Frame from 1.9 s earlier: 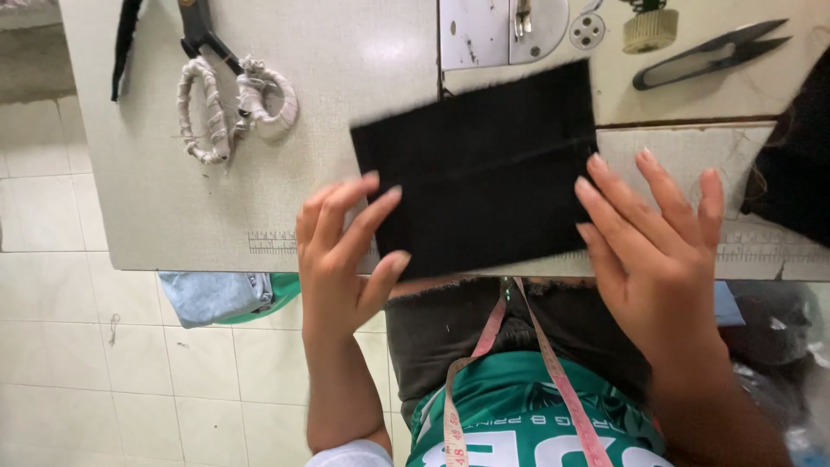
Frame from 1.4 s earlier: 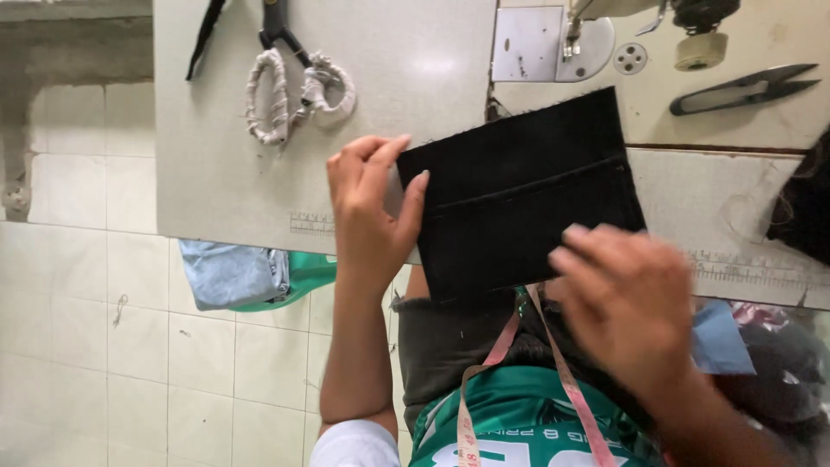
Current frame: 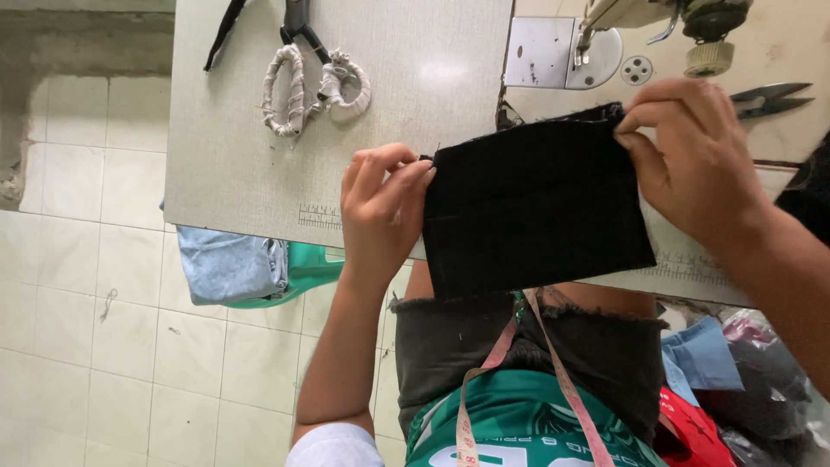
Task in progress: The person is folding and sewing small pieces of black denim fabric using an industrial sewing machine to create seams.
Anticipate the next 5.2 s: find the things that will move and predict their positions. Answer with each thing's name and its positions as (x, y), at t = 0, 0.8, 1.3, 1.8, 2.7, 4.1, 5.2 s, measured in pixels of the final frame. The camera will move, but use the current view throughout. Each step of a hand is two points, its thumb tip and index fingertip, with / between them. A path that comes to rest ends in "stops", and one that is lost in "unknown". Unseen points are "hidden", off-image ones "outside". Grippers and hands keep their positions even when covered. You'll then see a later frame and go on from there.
black denim fabric piece: (534, 205) (501, 228) (502, 220) (502, 235) (507, 211) (498, 216) (514, 213)
left hand: (427, 166)/(428, 170) (384, 178)/(398, 175) (417, 161)/(421, 147) (426, 177)/(414, 195) (429, 154)/(420, 176) (425, 145)/(398, 168) (509, 150)/(496, 137)
right hand: (622, 132)/(628, 126) (632, 177)/(618, 165) (627, 173)/(595, 157) (597, 200)/(590, 188) (597, 149)/(590, 146) (585, 143)/(582, 144) (558, 203)/(575, 132)

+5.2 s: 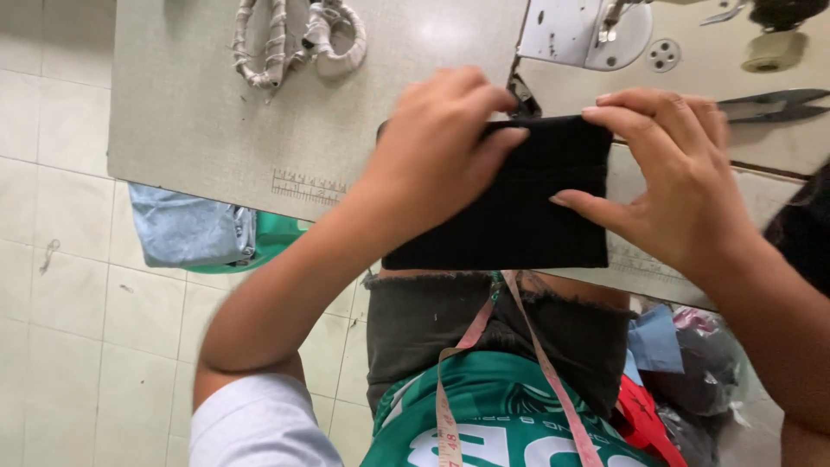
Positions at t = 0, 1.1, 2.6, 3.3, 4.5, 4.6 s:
left hand: (517, 131)/(503, 114) (575, 130)/(575, 136) (401, 137)/(409, 130) (421, 167)/(430, 161) (429, 143)/(406, 166) (430, 145)/(403, 150)
right hand: (558, 194)/(589, 118) (565, 193)/(582, 108) (567, 202)/(578, 131) (566, 201)/(579, 131) (574, 204)/(576, 110) (575, 205)/(575, 106)

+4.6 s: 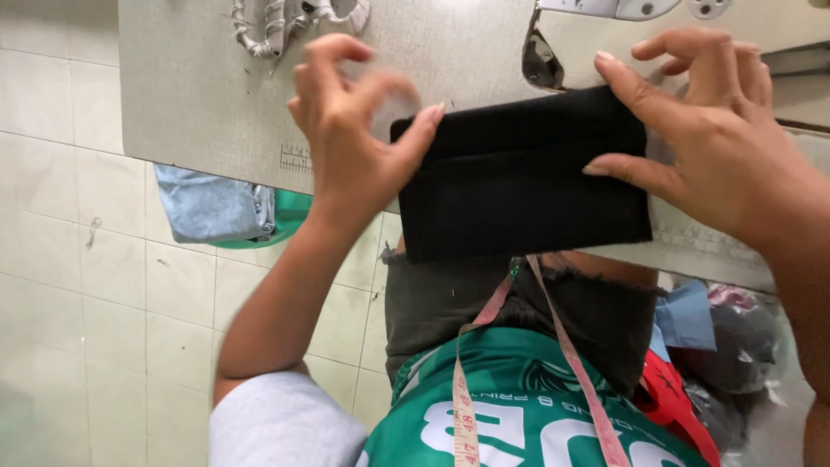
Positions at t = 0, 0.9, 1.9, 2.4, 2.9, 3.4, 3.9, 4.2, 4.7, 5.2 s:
black denim fabric piece: (521, 178) (572, 212) (634, 423) (658, 426) (694, 368) (547, 237) (417, 29) outside (475, 51) (492, 114)
left hand: (441, 112)/(413, 118) (433, 169)/(546, 112) (588, 403)/(623, 412) (616, 407)/(623, 407) (619, 427)/(591, 393) (436, 318)/(416, 326) (221, 20)/(237, 42) (274, 248)/(251, 264) outside (436, 47)/(464, 50)
right hand: (601, 173)/(604, 61) (508, 302)/(514, 296) outside outside outside (817, 258)/(818, 270) (659, 4)/outside (653, 279)/(633, 248) (547, 184)/(546, 160) (510, 182)/(526, 113)

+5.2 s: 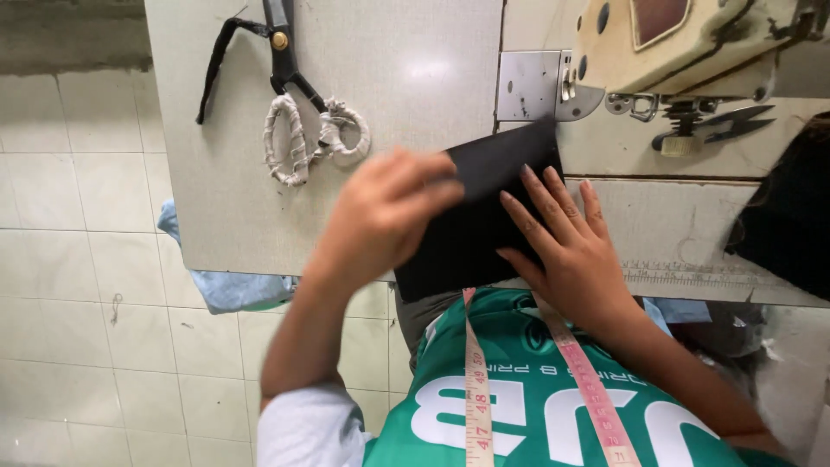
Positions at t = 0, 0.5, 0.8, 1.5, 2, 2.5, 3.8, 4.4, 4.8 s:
black denim fabric piece: (480, 214) (487, 205) (507, 233) (564, 279) (560, 284) (533, 257) (456, 244) (445, 252) (470, 257)
black thread snips: (716, 130) (716, 130) (716, 130) (716, 130) (596, 176) (352, 271) (402, 247) hidden hidden
left hand: (433, 189)/(453, 186) (472, 256)/(470, 234) (422, 227)/(417, 205) (639, 192)/(686, 164) (558, 204)/(571, 172) (381, 281)/(374, 256) (423, 248)/(418, 243) (416, 235)/(402, 224) (451, 288)/(444, 289)
right hand: (501, 249)/(504, 200) (582, 200)/(576, 191) (549, 173)/(580, 136) (474, 296)/(471, 280) (590, 274)/(587, 264) (433, 255)/(474, 248) (458, 229)/(461, 230) (452, 233)/(456, 237) (463, 307)/(499, 291)

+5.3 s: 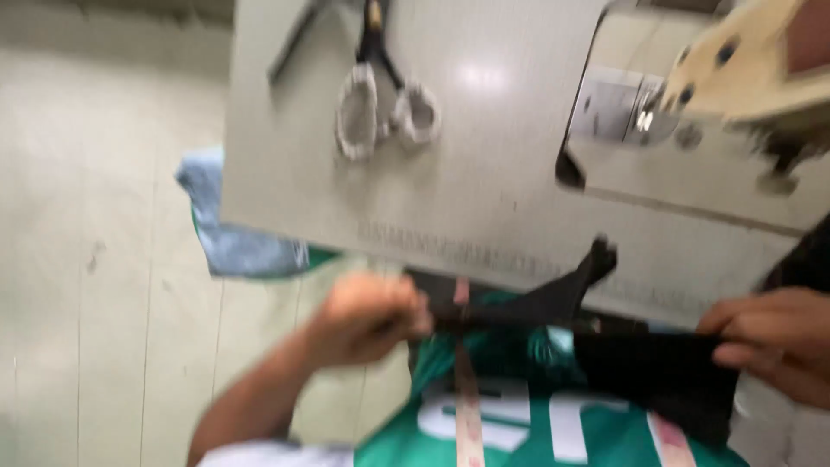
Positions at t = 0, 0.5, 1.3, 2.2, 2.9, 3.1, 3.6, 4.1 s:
black denim fabric piece: (506, 305) (448, 195) (447, 203) (501, 222) (499, 225) (502, 225) (497, 250) (478, 303)
black denim fabric piece: (648, 370) (679, 244) (699, 251) stops
black thread snips: hidden (379, 139) (368, 163) (379, 162) (350, 158) (175, 176) (513, 75) (513, 75)
left hand: (420, 334)/(416, 326) (404, 146)/(390, 137) (361, 156)/(358, 156) (373, 154)/(374, 150) (339, 166)/(337, 152) (188, 149)/(195, 157) (496, 184)/(499, 128) (432, 257)/(435, 256)
right hand: (719, 362)/(714, 354) (781, 247)/(790, 259) (482, 252)/(479, 198) (532, 273)/(533, 218) (530, 276)/(531, 220) (528, 246)/(533, 199) (532, 193)/(536, 206) (567, 250)/(565, 259)

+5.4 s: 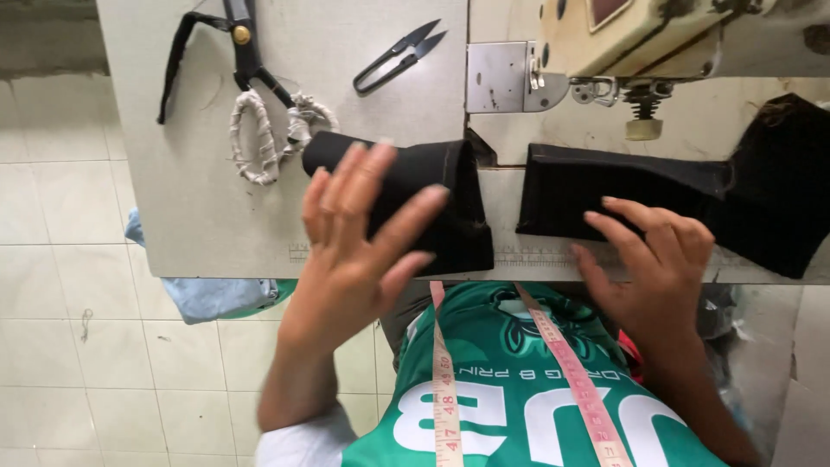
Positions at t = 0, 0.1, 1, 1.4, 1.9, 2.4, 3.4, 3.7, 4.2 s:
black denim fabric piece: (622, 192) (626, 191) (594, 257) (634, 193) (651, 188) (651, 187) (620, 201) (613, 200) (620, 208)
left hand: (433, 252)/(436, 199) (425, 236)/(416, 189) (504, 231)/(505, 209) (550, 221)/(550, 205) (527, 190)/(515, 199) (561, 197)/(555, 195) (521, 237)/(517, 227) (465, 220)/(474, 227) (508, 228)/(501, 226)
right hand: (574, 242)/(589, 216) (584, 239)/(597, 215) (690, 212)/(692, 198) (704, 197)/(737, 176) (610, 201)/(608, 202) (643, 236)/(659, 236) (576, 224)/(578, 221) (601, 215)/(602, 221) (727, 247)/(735, 241)

